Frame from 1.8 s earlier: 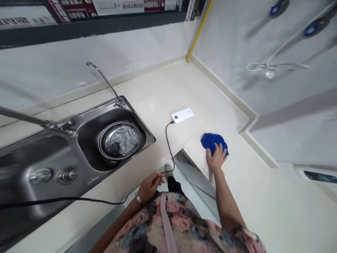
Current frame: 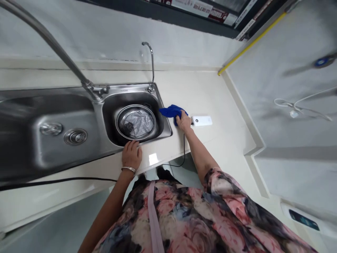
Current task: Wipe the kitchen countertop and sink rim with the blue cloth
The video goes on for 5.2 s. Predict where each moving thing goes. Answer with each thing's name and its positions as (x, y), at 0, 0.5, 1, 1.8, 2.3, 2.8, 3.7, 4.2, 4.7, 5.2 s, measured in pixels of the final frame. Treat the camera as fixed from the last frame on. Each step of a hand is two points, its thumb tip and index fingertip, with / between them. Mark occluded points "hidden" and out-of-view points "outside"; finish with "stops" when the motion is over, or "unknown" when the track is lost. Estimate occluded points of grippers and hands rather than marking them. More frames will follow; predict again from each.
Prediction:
blue cloth: (173, 112) (167, 151) (211, 150) (170, 102) (164, 77) (168, 87) (133, 85) (123, 93) (117, 95) (137, 95)
right hand: (178, 116)/(180, 111) (171, 161)/(169, 153) (222, 147)/(217, 146) (168, 111)/(170, 106) (159, 80)/(162, 73) (162, 97)/(164, 89) (134, 97)/(132, 84) (122, 102)/(114, 94) (114, 105)/(105, 97) (139, 99)/(134, 92)

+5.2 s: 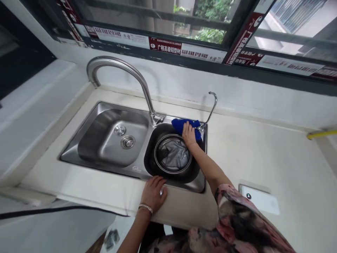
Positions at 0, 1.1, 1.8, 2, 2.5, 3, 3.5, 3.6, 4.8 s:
blue cloth: (186, 128) (187, 126) (232, 137) (218, 147) (212, 124) (211, 124) (211, 147) (209, 153) (211, 136)
right hand: (186, 132)/(184, 124) (183, 130)/(185, 123) (229, 142)/(226, 133) (211, 154)/(212, 144) (206, 126)/(202, 122) (204, 128)/(200, 123) (199, 156)/(198, 151) (198, 162)/(198, 158) (202, 141)/(203, 135)

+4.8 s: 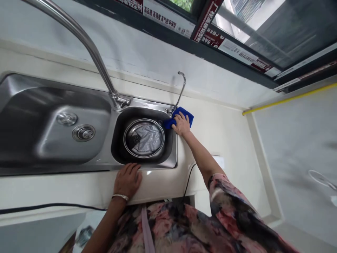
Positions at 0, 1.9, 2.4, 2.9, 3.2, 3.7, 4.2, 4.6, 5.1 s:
blue cloth: (180, 119) (176, 102) (159, 98) (204, 110) (205, 121) (216, 120) (223, 112) (190, 101) (201, 104)
right hand: (172, 124)/(173, 119) (173, 100)/(171, 96) (159, 100)/(155, 96) (202, 111)/(204, 107) (201, 124)/(205, 119) (212, 120)/(216, 117) (216, 109)/(222, 107) (181, 101)/(184, 97) (197, 104)/(199, 99)

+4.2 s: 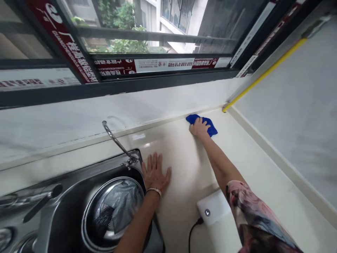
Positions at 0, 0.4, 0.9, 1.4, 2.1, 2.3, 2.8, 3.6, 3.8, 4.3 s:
blue cloth: (202, 124) (156, 134) (171, 130) (161, 134) (138, 146) (149, 144) (236, 156) (203, 145) (178, 153) (273, 186)
left hand: (167, 168)/(159, 155) (166, 168)/(159, 155) (166, 169)/(159, 156) (168, 169)/(160, 156) (166, 169)/(157, 157) (167, 167)/(158, 156) (167, 164)/(159, 153) (166, 163)/(160, 152) (162, 163)/(158, 153) (163, 162)/(160, 152)
right hand: (192, 125)/(197, 118) (144, 141)/(147, 133) (166, 133)/(166, 125) (152, 139)/(154, 132) (136, 154)/(127, 151) (150, 151)/(142, 146) (234, 161)/(233, 151) (187, 150)/(191, 139) (167, 169)/(165, 152) (260, 182)/(263, 174)

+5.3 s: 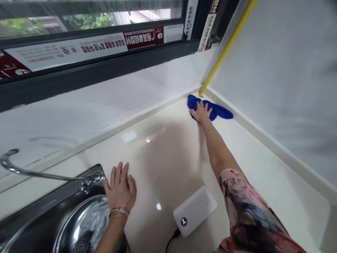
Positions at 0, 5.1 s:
blue cloth: (208, 109) (265, 152)
left hand: (129, 176)/(126, 164) (146, 175)/(130, 164)
right hand: (191, 110)/(198, 103) (246, 147)/(260, 142)

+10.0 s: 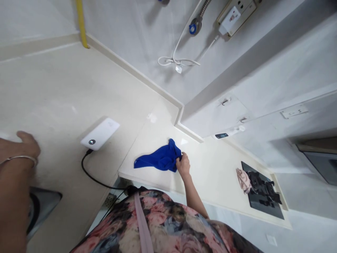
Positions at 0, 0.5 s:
right hand: (178, 156)/(180, 152) (179, 162)/(175, 158)

